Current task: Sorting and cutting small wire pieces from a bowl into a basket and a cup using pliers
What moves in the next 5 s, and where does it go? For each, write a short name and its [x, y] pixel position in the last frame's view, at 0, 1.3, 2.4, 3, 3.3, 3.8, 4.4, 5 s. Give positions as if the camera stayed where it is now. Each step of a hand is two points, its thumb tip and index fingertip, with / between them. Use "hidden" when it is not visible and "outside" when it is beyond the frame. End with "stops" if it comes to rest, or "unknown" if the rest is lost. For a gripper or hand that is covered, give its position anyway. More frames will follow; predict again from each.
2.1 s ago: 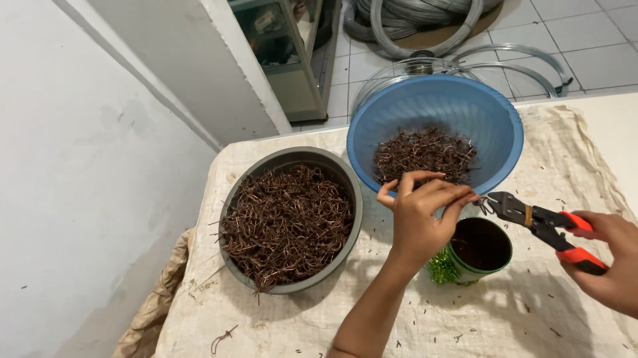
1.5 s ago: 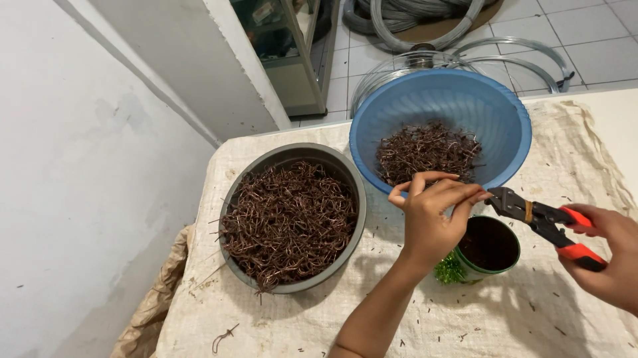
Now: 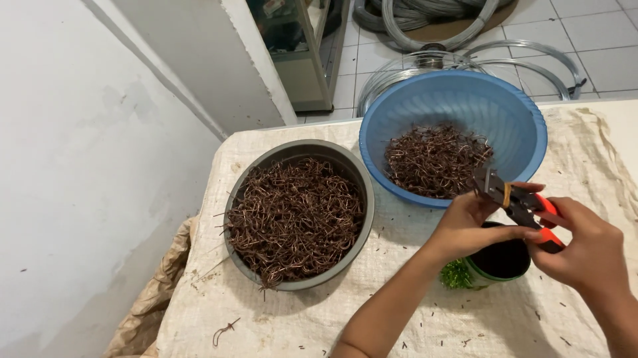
red-handled black cutting pliers: [518, 204] [507, 197] [517, 194] [543, 202] [561, 217] [559, 213] [555, 211] [560, 215]
small bent brown wire piece: hidden hidden [481, 183] [449, 175] hidden hidden hidden hidden
left hand: [534, 238]/[536, 194] [534, 233]/[520, 187] [477, 196]/[485, 184] [449, 179]/[444, 168] [437, 177]/[422, 141] [336, 194]/[322, 179] [332, 208]/[324, 210] [336, 177]/[328, 169]
right hand: [540, 237]/[541, 208] [506, 229]/[517, 195] [527, 208]/[533, 206] [541, 204]/[545, 205] [544, 216]/[544, 214] stops

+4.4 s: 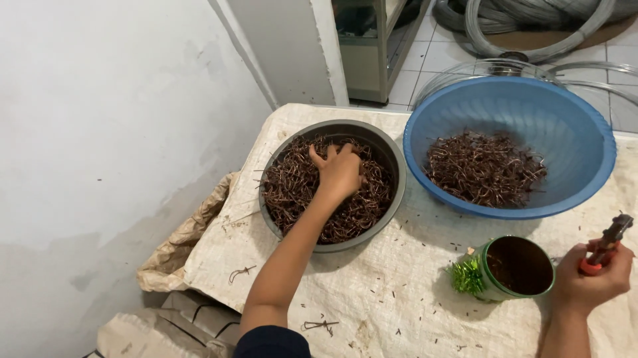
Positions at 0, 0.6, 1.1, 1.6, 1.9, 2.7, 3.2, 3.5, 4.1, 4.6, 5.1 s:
red-handled black cutting pliers: [606, 245] [611, 250] [627, 253] [616, 285] [621, 292] [605, 290] [591, 278] [590, 273] [618, 255] [621, 273] [615, 268]
small bent brown wire piece: hidden [374, 140] [474, 204] [563, 257] [572, 278] [566, 281] [552, 264] [552, 247] hidden hidden hidden
left hand: [366, 185]/[358, 185] [377, 149]/[372, 141] [468, 202]/[465, 193] [549, 264]/[544, 241] [567, 276]/[563, 257] [552, 274]/[553, 273] [539, 250]/[545, 258] [542, 250]/[542, 247] [521, 192]/[525, 171] [376, 155]/[367, 145] [362, 160]/[353, 156]
right hand: [589, 249]/[595, 244] [593, 251]/[597, 247] [599, 251]/[604, 248] [629, 309]/[626, 272] outside [615, 313]/[623, 279] [602, 297]/[609, 290] [595, 290]/[608, 287] [584, 267]/[597, 262] [580, 273]/[588, 267] [575, 272]/[580, 270]

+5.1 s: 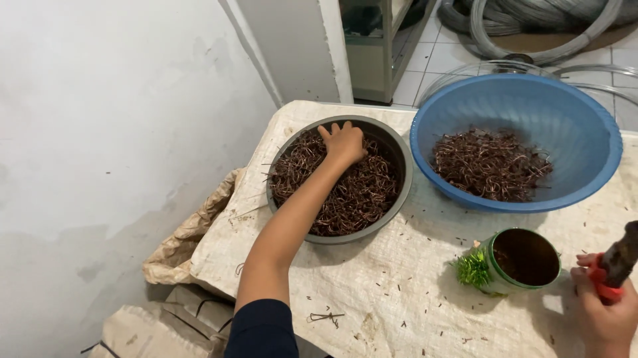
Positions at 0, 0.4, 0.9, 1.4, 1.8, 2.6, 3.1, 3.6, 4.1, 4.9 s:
red-handled black cutting pliers: [617, 264] [614, 260] [609, 261] [598, 259] [591, 259] [624, 264] [635, 271] [627, 265] [631, 268] [636, 273]
small bent brown wire piece: hidden hidden hidden hidden hidden hidden [371, 155] [408, 162] [429, 195] [459, 227]
left hand: [367, 156]/[358, 152] [364, 148]/[358, 148] [352, 128]/[353, 132] [351, 131]/[361, 124] [362, 130]/[359, 131] [381, 148]/[380, 140] [368, 153]/[371, 120] [404, 162]/[409, 151] [427, 189]/[438, 182] [467, 218]/[478, 196]
right hand: [578, 267]/[582, 265] [576, 269]/[582, 262] [572, 272]/[579, 262] [567, 273]/[573, 264] [562, 274]/[569, 263] [575, 273]/[581, 272] [583, 273]/[584, 270] [579, 275]/[581, 268] [581, 276]/[583, 270] [583, 275]/[588, 273]

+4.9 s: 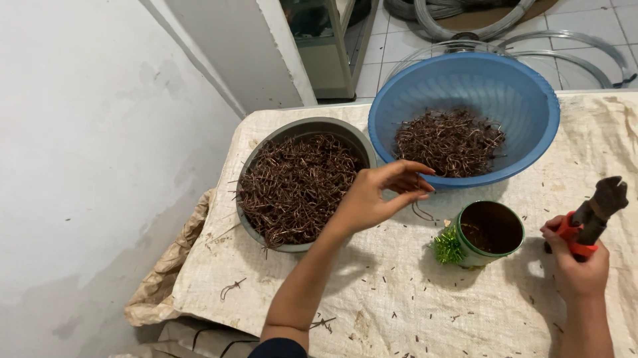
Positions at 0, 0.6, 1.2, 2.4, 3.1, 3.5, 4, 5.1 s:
red-handled black cutting pliers: [591, 220] [600, 225] [614, 227] [534, 229] [545, 225] [546, 226] [550, 226] [544, 222]
small bent brown wire piece: [421, 208] [459, 198] [482, 178] [467, 167] [496, 190] [500, 196] [501, 195] [493, 198]
left hand: [426, 197]/[432, 174] [464, 195]/[457, 168] [492, 179]/[489, 160] [461, 175]/[463, 155] [482, 197]/[490, 185] [489, 202]/[496, 190] [492, 201]/[496, 188] [490, 209]/[486, 191]
right hand: [547, 231]/[551, 227] [559, 221]/[560, 231] [564, 229]/[564, 236] [533, 244]/[537, 219] [554, 241]/[574, 214] [554, 236]/[578, 213] [558, 235]/[591, 212] [562, 235]/[594, 205]

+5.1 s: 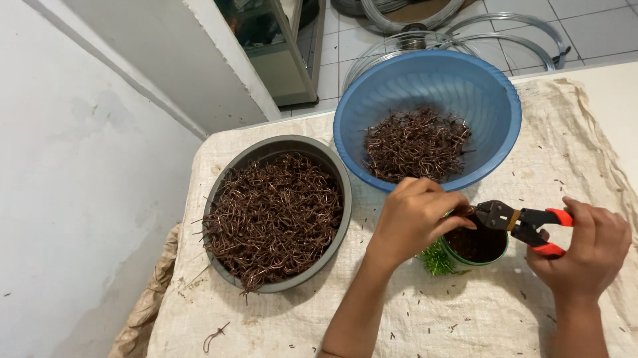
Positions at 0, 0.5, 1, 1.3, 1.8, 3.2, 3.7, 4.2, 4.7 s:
red-handled black cutting pliers: [522, 223] [523, 225] [526, 226] [525, 226] [522, 218] [522, 197] [516, 198] [517, 197] [525, 200]
small bent brown wire piece: [472, 213] [473, 224] [481, 220] [479, 225] [475, 218] hidden hidden hidden hidden
left hand: [470, 225]/[463, 207] [480, 240]/[468, 228] [480, 242]/[476, 233] [478, 242]/[477, 235] [475, 236]/[474, 229] [399, 167]/[402, 147] [311, 171]/[309, 165] [310, 181]/[304, 171] [350, 172]/[343, 166]
right hand: [542, 234]/[568, 201] [539, 237]/[568, 203] [537, 237]/[561, 204] [536, 240]/[554, 204] [536, 234]/[546, 209] [526, 213]/[542, 196] [520, 218]/[539, 197] [522, 220]/[538, 198] [527, 217]/[544, 199]

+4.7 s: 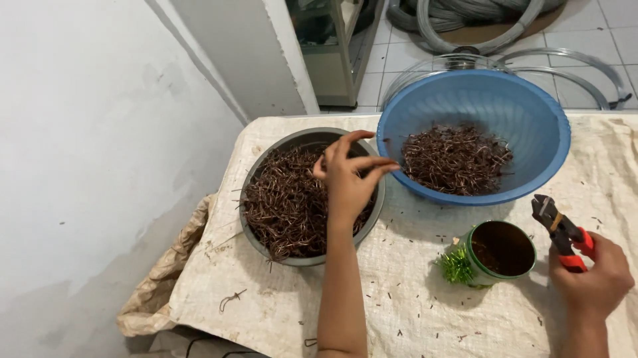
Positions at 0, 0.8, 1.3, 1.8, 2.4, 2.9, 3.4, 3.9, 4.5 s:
red-handled black cutting pliers: [561, 232] [558, 240] [556, 240] [551, 238] [540, 228] [572, 233] [572, 232] [564, 231] [569, 229]
small bent brown wire piece: [402, 167] [513, 211] [508, 214] [502, 209] [498, 201] hidden hidden hidden hidden
left hand: [398, 167]/[392, 161] [500, 223]/[504, 220] [497, 223]/[503, 222] [494, 217]/[499, 217] [489, 212]/[494, 207] [470, 172]/[465, 161] [361, 164]/[355, 156] [345, 177]/[351, 175] [339, 139]/[339, 139]
right hand: [560, 248]/[583, 233] [555, 249]/[577, 230] [553, 246]/[585, 224] [561, 246]/[575, 233] [543, 240]/[560, 233] [561, 234]/[589, 230] [560, 237]/[586, 230] [555, 238]/[583, 229] [559, 237]/[588, 228]

